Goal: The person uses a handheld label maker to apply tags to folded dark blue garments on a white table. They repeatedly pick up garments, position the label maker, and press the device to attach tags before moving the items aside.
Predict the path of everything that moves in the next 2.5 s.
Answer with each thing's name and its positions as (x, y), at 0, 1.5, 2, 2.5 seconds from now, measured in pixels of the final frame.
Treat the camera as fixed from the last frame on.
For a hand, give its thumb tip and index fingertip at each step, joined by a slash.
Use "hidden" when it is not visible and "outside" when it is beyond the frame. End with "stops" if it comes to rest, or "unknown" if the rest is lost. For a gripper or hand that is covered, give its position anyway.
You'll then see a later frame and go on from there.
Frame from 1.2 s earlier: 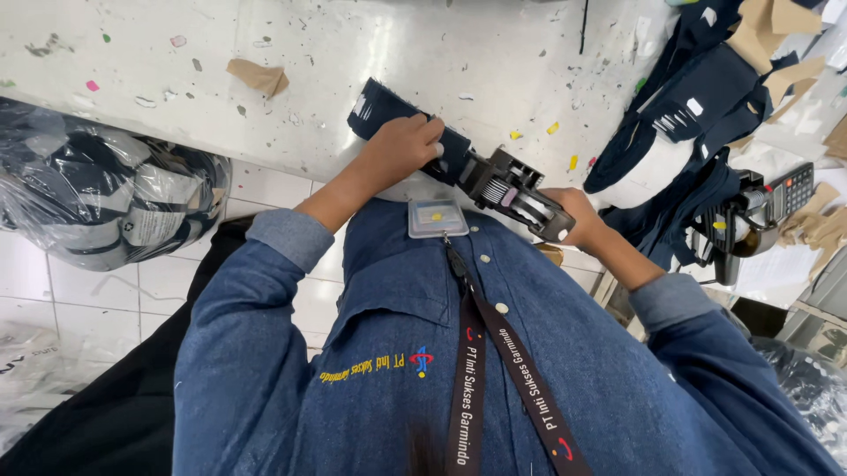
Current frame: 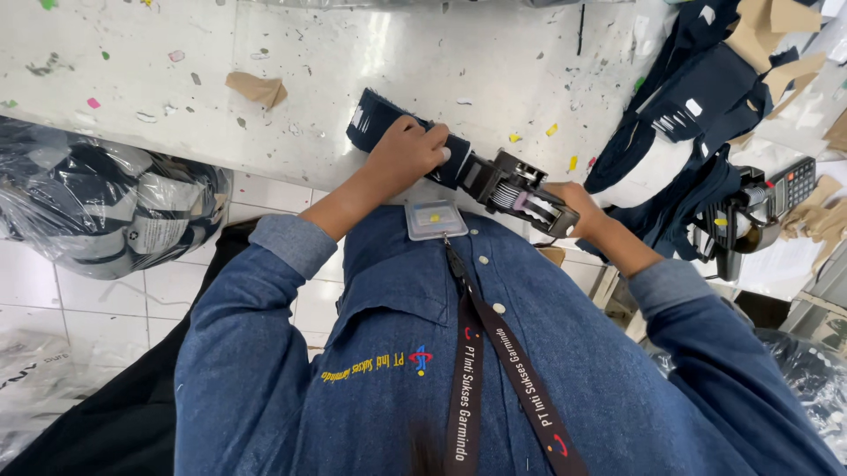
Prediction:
left hand: (440, 148)/(432, 157) (389, 107)/(409, 95) (440, 154)/(432, 163) (447, 152)/(436, 159)

